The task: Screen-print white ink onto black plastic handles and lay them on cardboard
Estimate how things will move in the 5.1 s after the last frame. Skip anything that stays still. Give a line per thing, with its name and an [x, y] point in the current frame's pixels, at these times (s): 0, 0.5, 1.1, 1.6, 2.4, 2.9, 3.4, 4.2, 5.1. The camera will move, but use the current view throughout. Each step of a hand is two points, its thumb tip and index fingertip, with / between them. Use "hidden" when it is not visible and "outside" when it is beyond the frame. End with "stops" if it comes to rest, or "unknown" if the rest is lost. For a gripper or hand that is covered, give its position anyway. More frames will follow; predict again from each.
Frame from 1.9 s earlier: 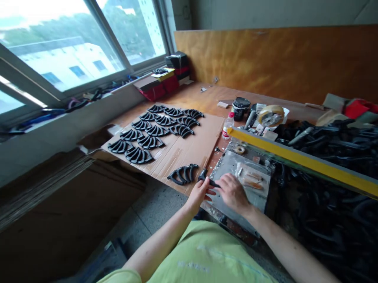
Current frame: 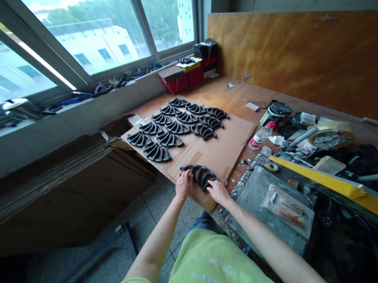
screen printing frame: [328, 179] [328, 179] [328, 179] [328, 179] [328, 179] [289, 225] [277, 224] [297, 238] [372, 221]
small ink squeegee: [323, 173] [323, 173] [323, 173] [323, 173] [323, 173] [323, 173] [316, 201] hidden hidden
bunch of curved black handles: [201, 175] [201, 172] [197, 144] [196, 142] [203, 149] stops
curved black plastic handle: hidden hidden hidden hidden [337, 237] hidden hidden hidden [263, 211]
left hand: [192, 175]/[192, 171] [207, 188]/[202, 177] [200, 156]/[197, 149] [199, 151]/[194, 143] [256, 179]/[250, 171] [283, 187]/[277, 187] [253, 201]/[247, 188] [263, 203]/[255, 188] [242, 195]/[237, 210]
right hand: [208, 188]/[208, 180] [210, 186]/[208, 180] [198, 159]/[202, 152] [218, 178]/[215, 172] [311, 229]/[305, 219] [363, 236]/[346, 221] [301, 198]/[297, 195] [313, 192]/[315, 177] [320, 231]/[311, 222]

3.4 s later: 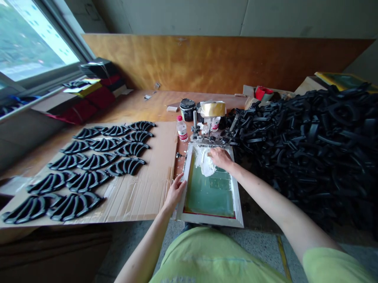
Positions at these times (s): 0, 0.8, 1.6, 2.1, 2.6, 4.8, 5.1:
screen printing frame: [210, 185] [212, 185] [221, 150] [221, 150] [216, 180] [222, 149] [222, 149]
small ink squeegee: [210, 156] [224, 137] stops
curved black plastic handle: hidden hidden [176, 185] [161, 195] stops
curved black plastic handle: hidden hidden hidden [230, 164] hidden [157, 190] [155, 194]
left hand: [186, 181]/[184, 175] [184, 178]/[182, 171] [177, 183]/[180, 197] [164, 170]/[166, 176] [176, 165]/[185, 166] [163, 191]/[168, 200] unknown
right hand: [212, 158]/[210, 158] [212, 150]/[208, 141] [228, 171]/[223, 169] [234, 170]/[231, 164] [236, 163]/[230, 158] [239, 172]/[237, 170] [248, 172]/[249, 165]

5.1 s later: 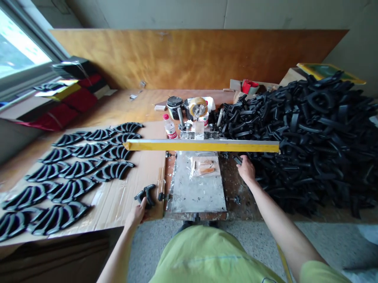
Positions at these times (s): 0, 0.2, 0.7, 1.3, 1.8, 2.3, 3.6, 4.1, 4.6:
screen printing frame: [202, 145] [202, 145] [200, 177] [200, 180] [200, 182] [208, 154] [208, 139] [202, 179] [201, 180]
small ink squeegee: [200, 129] [200, 129] [200, 129] [197, 164] [196, 170] [196, 133] [196, 133] [196, 133] [195, 163]
curved black plastic handle: [239, 160] [209, 163] hidden hidden hidden [130, 208] stops
right hand: [237, 165]/[238, 159] [213, 167]/[211, 163] unknown

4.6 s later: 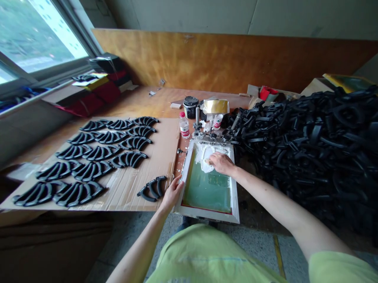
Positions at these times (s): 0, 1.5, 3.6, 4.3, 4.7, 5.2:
screen printing frame: [209, 180] [215, 166] hidden hidden [228, 142] [228, 142]
small ink squeegee: [209, 161] [214, 132] stops
white tissue: hidden hidden hidden [254, 139] [214, 157] [205, 162]
left hand: [183, 182]/[182, 177] [173, 151]/[181, 152] unknown
right hand: [212, 162]/[211, 163] [239, 152]/[234, 153] unknown

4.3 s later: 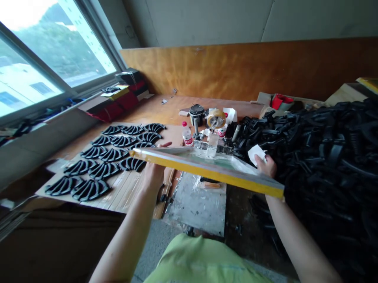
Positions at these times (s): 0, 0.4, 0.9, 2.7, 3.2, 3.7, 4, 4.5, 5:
curved black plastic handle: [209, 180] [209, 180] [209, 180] [209, 180] [214, 179] [220, 178] [224, 178] [260, 203] hidden
white tissue: [256, 154] [210, 171] [201, 174] hidden [227, 136] hidden hidden hidden hidden
right hand: [254, 156]/[255, 156] [214, 175]/[209, 168] [203, 184]/[199, 176] unknown

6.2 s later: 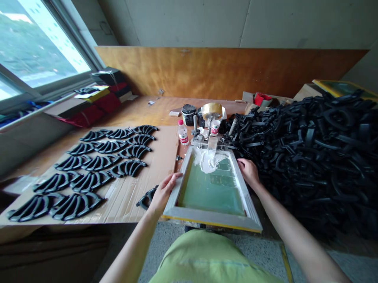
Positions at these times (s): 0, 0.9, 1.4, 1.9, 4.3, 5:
screen printing frame: [211, 186] [207, 185] [209, 187] [225, 148] [211, 182] [208, 186]
small ink squeegee: [212, 145] [208, 172] [204, 159] [209, 135] [209, 135] [207, 172]
curved black plastic handle: hidden hidden hidden [212, 171] [136, 205] [136, 205]
left hand: [176, 177]/[182, 176] [183, 187]/[183, 181] [182, 185]/[181, 179] [173, 143]/[180, 142] [174, 168]/[182, 168] [184, 186]/[183, 181]
right hand: [237, 162]/[234, 158] [213, 174]/[211, 176] [207, 165]/[204, 159] [226, 165]/[225, 162] [234, 162]/[231, 159] [214, 173]/[210, 175]

